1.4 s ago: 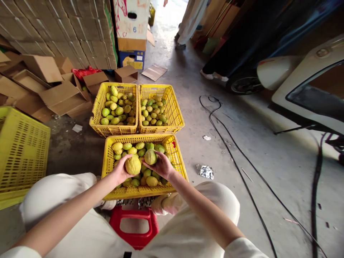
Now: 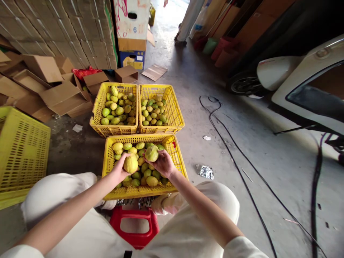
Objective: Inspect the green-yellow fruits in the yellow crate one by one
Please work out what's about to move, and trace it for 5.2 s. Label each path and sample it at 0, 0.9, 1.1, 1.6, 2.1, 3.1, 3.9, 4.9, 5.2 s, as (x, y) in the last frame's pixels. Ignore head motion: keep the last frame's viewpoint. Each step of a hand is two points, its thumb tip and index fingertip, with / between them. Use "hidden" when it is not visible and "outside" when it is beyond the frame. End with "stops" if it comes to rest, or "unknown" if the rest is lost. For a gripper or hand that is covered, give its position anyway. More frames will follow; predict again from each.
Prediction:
wrinkled yellow lemon: (131, 163) (132, 160) (131, 160) (128, 158) (127, 157) (128, 158) (130, 159) (129, 157) (130, 155)
left hand: (131, 154)/(130, 154) (130, 151)/(131, 149) (129, 150)/(132, 150) (126, 148)/(130, 148) (121, 150)/(129, 148) (128, 150)/(128, 150) (131, 150)/(131, 148) (129, 150)/(130, 146) (127, 148)/(130, 146)

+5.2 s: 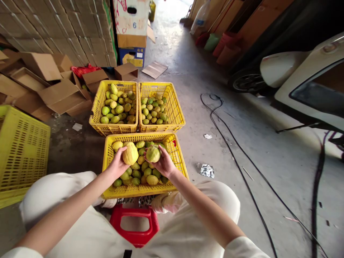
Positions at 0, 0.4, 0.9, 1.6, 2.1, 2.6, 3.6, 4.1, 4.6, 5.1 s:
right hand: (156, 145)/(152, 147) (157, 144)/(153, 145) (158, 145)/(152, 144) (157, 146)/(151, 144) (155, 146)/(154, 147) (154, 149)/(153, 147) (158, 146)/(154, 144) (156, 145)/(152, 143) (160, 144)/(153, 143) (161, 144)/(154, 140)

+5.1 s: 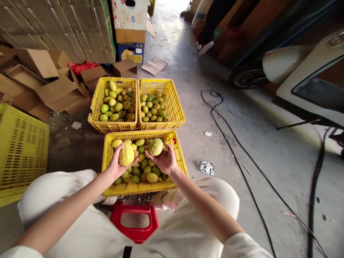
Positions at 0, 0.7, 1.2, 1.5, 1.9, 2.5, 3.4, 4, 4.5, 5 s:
wrinkled yellow lemon: (126, 154) (125, 155) (125, 162) (125, 163) (121, 142) hidden hidden hidden hidden hidden
small pale green lemon: (155, 147) (155, 151) (161, 126) (164, 110) hidden hidden hidden hidden hidden hidden
left hand: (124, 144)/(132, 146) (122, 145)/(128, 145) (127, 152)/(127, 154) (128, 153)/(126, 155) (112, 138)/(120, 136) (74, 120)/(94, 108) (132, 146)/(130, 145) (125, 148)/(129, 139) (127, 144)/(128, 142) (127, 144)/(130, 142)

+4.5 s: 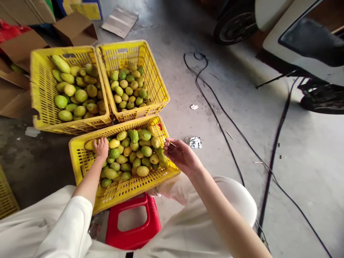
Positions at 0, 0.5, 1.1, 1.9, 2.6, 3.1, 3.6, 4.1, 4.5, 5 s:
round yellow-green lemon: hidden (105, 143) (92, 158) (92, 170) (99, 170) (106, 168) (105, 163) (104, 165) (107, 168) (104, 195)
large green and yellow lemon: hidden hidden (154, 145) (143, 151) (142, 164) (146, 160) (138, 157) (137, 154) (140, 157) (139, 191)
left hand: (105, 144)/(106, 140) (105, 145)/(108, 141) (84, 153)/(91, 150) (92, 162)/(92, 158) (92, 161)/(102, 157) (103, 159)/(106, 157) (101, 155)/(107, 153) (102, 156)/(105, 155) (103, 158)/(115, 156) (97, 192)/(104, 184)
right hand: (168, 140)/(168, 138) (166, 144)/(166, 142) (143, 153)/(144, 147) (139, 151)/(139, 141) (141, 149)/(135, 156) (144, 149)/(137, 150) (142, 150)/(135, 147) (143, 150)/(135, 146) (141, 149)/(138, 146) (140, 189)/(138, 179)

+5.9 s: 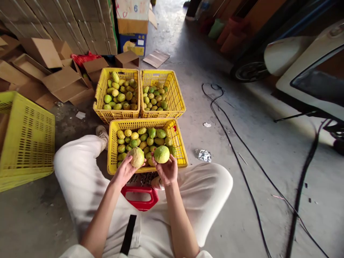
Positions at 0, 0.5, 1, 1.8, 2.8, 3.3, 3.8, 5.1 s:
round yellow-green lemon: (137, 158) (139, 154) (134, 136) stops
large green and yellow lemon: (162, 154) (165, 148) (163, 138) (158, 137) (160, 138) (160, 136) (155, 136) (160, 135)
left hand: (135, 154)/(136, 146) (139, 150)/(138, 146) (133, 128)/(137, 128) (137, 132)/(138, 130) (135, 131)/(137, 128) (136, 130)/(138, 130) stops
right hand: (168, 151)/(162, 144) (168, 145)/(163, 140) (166, 132)/(158, 131) (162, 131)/(156, 131) (161, 132)/(155, 132) (163, 131)/(157, 131) (159, 133)/(154, 132) (165, 130)/(158, 129)

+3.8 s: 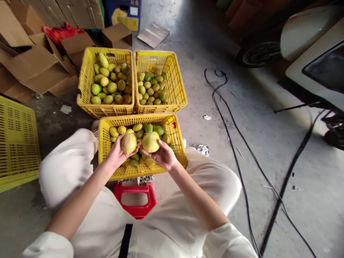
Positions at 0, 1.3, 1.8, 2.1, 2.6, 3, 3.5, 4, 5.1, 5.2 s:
large green and yellow lemon: (151, 142) (158, 141) (156, 140) (163, 140) (161, 140) (162, 141) (166, 142) (168, 139) (164, 136) (166, 137)
left hand: (126, 134)/(133, 133) (127, 134)/(132, 134) (128, 134)/(129, 134) (124, 136)/(131, 134) (129, 136)/(128, 134) (126, 135)/(130, 134) (132, 139)/(133, 136) (128, 135)/(132, 135) (124, 134)/(131, 132) (124, 136)/(131, 132)
right hand: (156, 140)/(150, 137) (164, 134)/(155, 132) (164, 135)/(154, 132) (167, 131)/(156, 131) (165, 132)/(156, 132) (167, 132)/(159, 131) (169, 131)/(161, 132) (172, 130)/(162, 129) stops

